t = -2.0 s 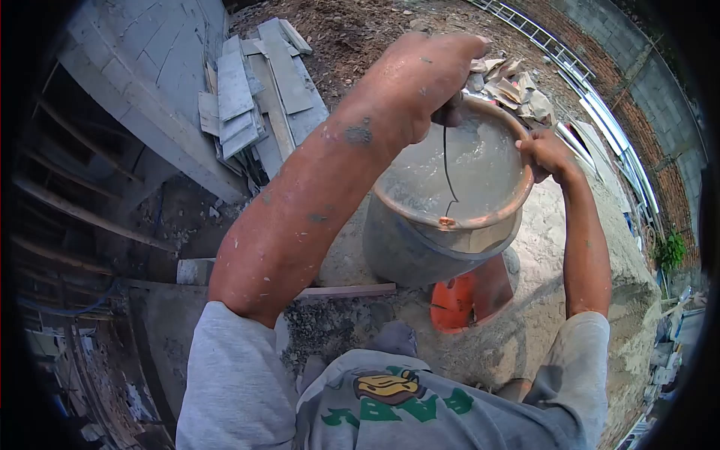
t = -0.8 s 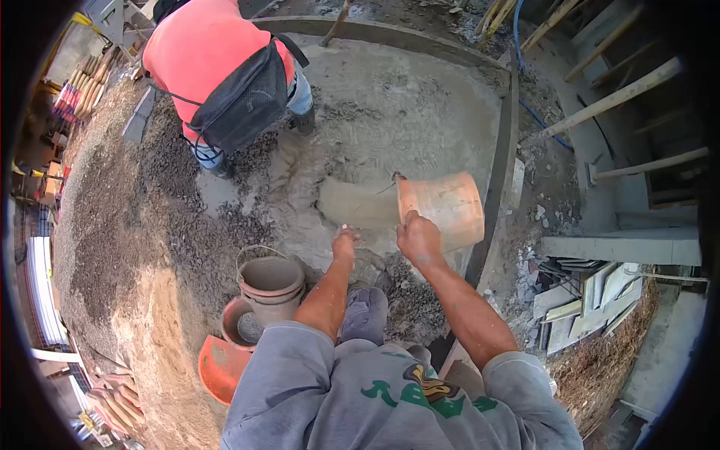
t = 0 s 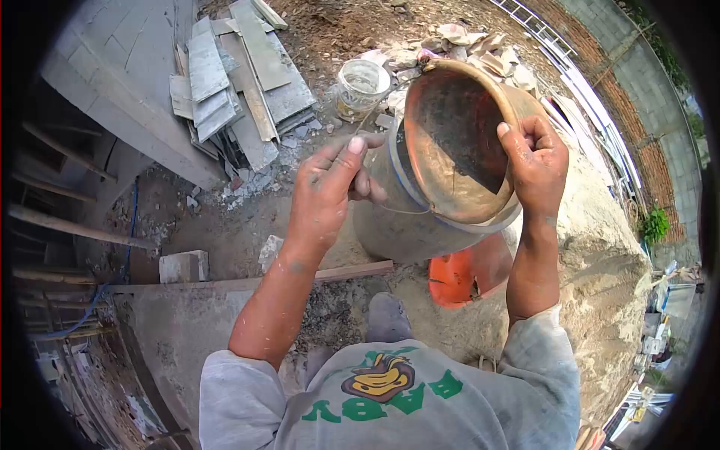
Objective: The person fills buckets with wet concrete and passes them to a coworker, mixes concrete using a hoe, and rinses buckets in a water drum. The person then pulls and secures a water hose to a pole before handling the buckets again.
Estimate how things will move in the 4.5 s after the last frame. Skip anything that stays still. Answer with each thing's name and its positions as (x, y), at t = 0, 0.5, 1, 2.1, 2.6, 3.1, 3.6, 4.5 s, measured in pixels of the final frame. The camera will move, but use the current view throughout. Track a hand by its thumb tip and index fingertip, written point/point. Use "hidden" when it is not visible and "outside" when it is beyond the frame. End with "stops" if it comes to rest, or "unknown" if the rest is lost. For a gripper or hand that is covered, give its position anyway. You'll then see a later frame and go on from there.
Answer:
orange bucket with wire handle: (472, 144) (436, 183) hidden (490, 116) (238, 357) (228, 396) (168, 392) (504, 150)
left hand: (355, 142)/(375, 147) (431, 162)/(426, 164) (421, 182)/(416, 189) outside/(574, 11) (196, 381)/(212, 366) (263, 426)/(266, 422) (211, 423)/(209, 415) (450, 129)/(450, 135)
right hand: (505, 127)/(513, 142) (447, 175)/(450, 177) (424, 193)/(426, 198) (542, 89)/(548, 98) (265, 289)/(275, 288) (231, 409)/(228, 402) (201, 432)/(196, 429) (497, 148)/(502, 154)

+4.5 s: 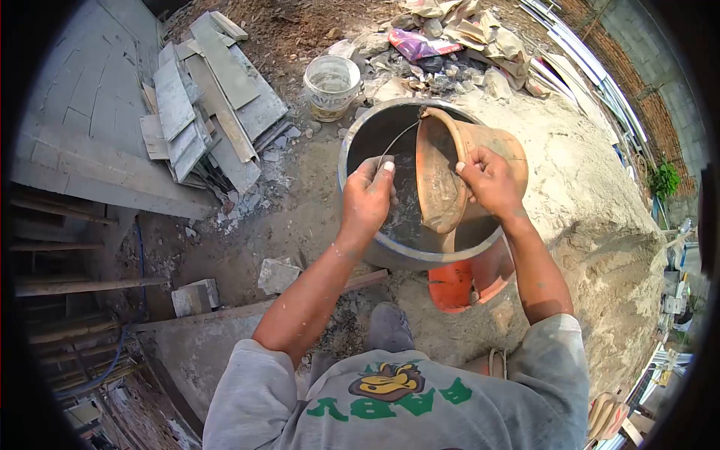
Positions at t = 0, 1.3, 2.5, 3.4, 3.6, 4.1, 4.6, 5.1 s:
orange bucket with wire handle: (470, 171) hidden (216, 381) (247, 413) (256, 420) (231, 414) (217, 424) (212, 424)
left hand: (390, 163)/(396, 164) (370, 197)/(371, 180) (198, 369)/(179, 329) (266, 402)/(267, 401) (269, 404)/(270, 402) (258, 397)/(262, 389) (240, 412)/(239, 403) (230, 437)/(232, 429)
right hand: (463, 167)/(470, 173) (398, 214)/(402, 215) unknown

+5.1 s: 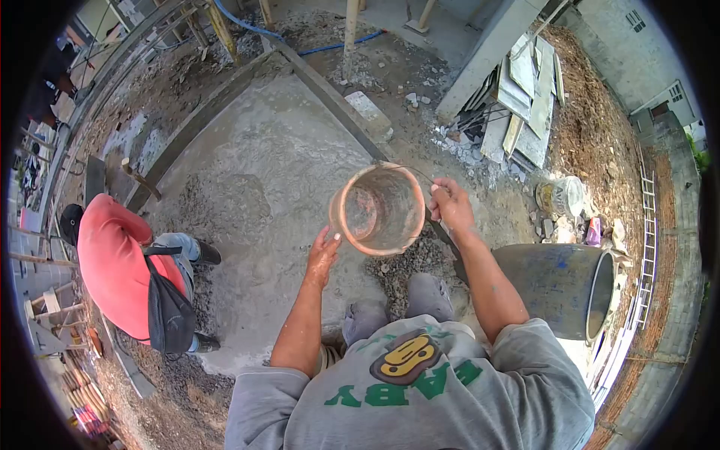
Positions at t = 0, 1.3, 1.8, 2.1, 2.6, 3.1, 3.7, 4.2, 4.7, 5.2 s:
blue water hose with red valve: (295, 52) (295, 52) (295, 52) (295, 52) (244, 25) (307, 34) outside outside (350, 42) (344, 46)
left hand: (337, 236)/(328, 231) (293, 99)/(285, 99) (244, 20)/(236, 18) outside (250, 15)/(247, 15) outside outside outside outside outside
right hand: (435, 189)/(436, 181) (419, 85)/(417, 85) (405, 162)/(407, 167) (405, 130)/(407, 130) (355, 72)/(359, 77) (357, 29)/(350, 36) (447, 28)/(445, 33) (480, 52)/(479, 54) (497, 95)/(492, 93) (507, 112)/(502, 111)

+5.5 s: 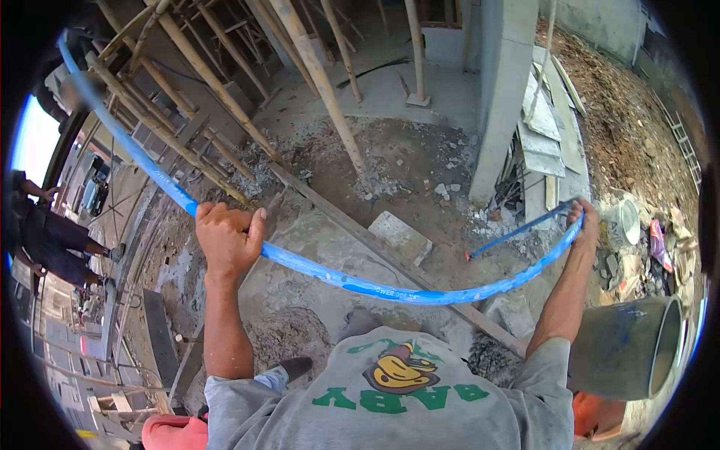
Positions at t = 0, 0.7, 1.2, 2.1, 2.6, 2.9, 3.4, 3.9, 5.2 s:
blue water hose with red valve: (382, 292) (580, 349) (563, 399) (588, 280) (569, 356) (575, 366) (622, 332) (585, 366) (583, 355)
left hand: (261, 212)/(247, 233) (469, 264)/(446, 276) (446, 360)/(435, 355) (584, 360)/(574, 360) (545, 328)/(545, 324) (586, 267)/(587, 251) (663, 343)/(650, 341) (630, 376)/(621, 372) (599, 372)/(585, 374)

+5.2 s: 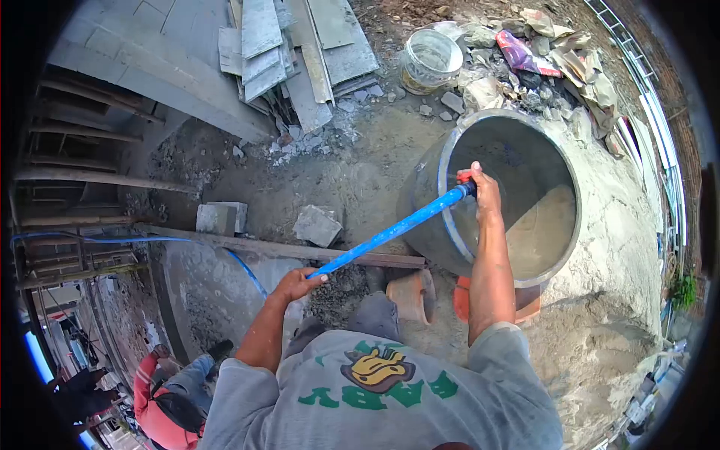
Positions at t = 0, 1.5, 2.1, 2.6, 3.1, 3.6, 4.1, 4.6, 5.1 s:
blue water hose with red valve: (366, 247) (376, 241) (415, 232) (364, 239) (332, 259) (318, 256) (334, 222) (291, 165) (211, 184)
left hand: (334, 282)/(328, 284) (443, 247)/(420, 241) (434, 245)/(410, 240) (429, 236)/(410, 228) (444, 235)/(425, 217) (289, 254)/(273, 258) (240, 207)/(247, 209) (471, 231)/(468, 210) (188, 191)/(195, 212)
right hand: (476, 163)/(462, 175) (470, 162)/(463, 181) (460, 187)/(475, 196) (466, 179)/(481, 182) (353, 247)/(357, 237) (463, 189)/(428, 208) (495, 184)/(513, 190) (352, 193)/(361, 172) (555, 208)/(556, 206)

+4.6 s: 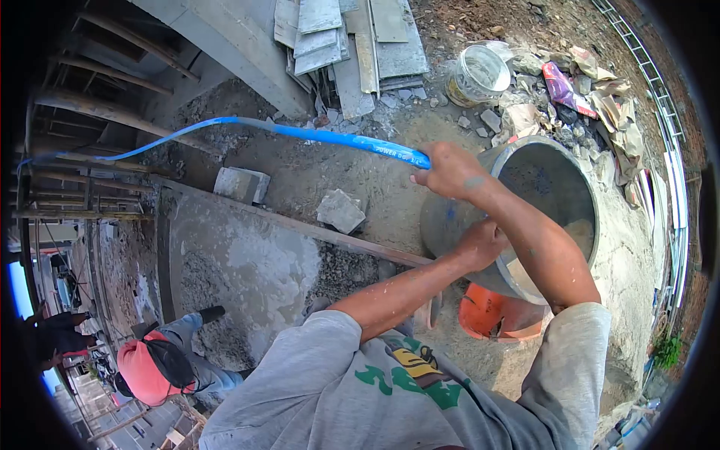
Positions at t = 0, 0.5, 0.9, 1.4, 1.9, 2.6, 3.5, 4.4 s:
blue water hose with red valve: (360, 142) (261, 143) (242, 227) (265, 45) (257, 189) (148, 129) (57, 92) hidden
left hand: (512, 241)/(511, 222) (233, 145)/(231, 169) (139, 235)/(152, 212) (77, 136)/(117, 102) (161, 189)/(177, 187) (179, 127)/(192, 125) unknown
right hand: (419, 181)/(428, 164) (576, 239)/(577, 237) (558, 224)/(559, 222) (562, 220)/(568, 218) (569, 192)/(576, 187) (116, 151)/(115, 132) (72, 127)/(61, 125) unknown

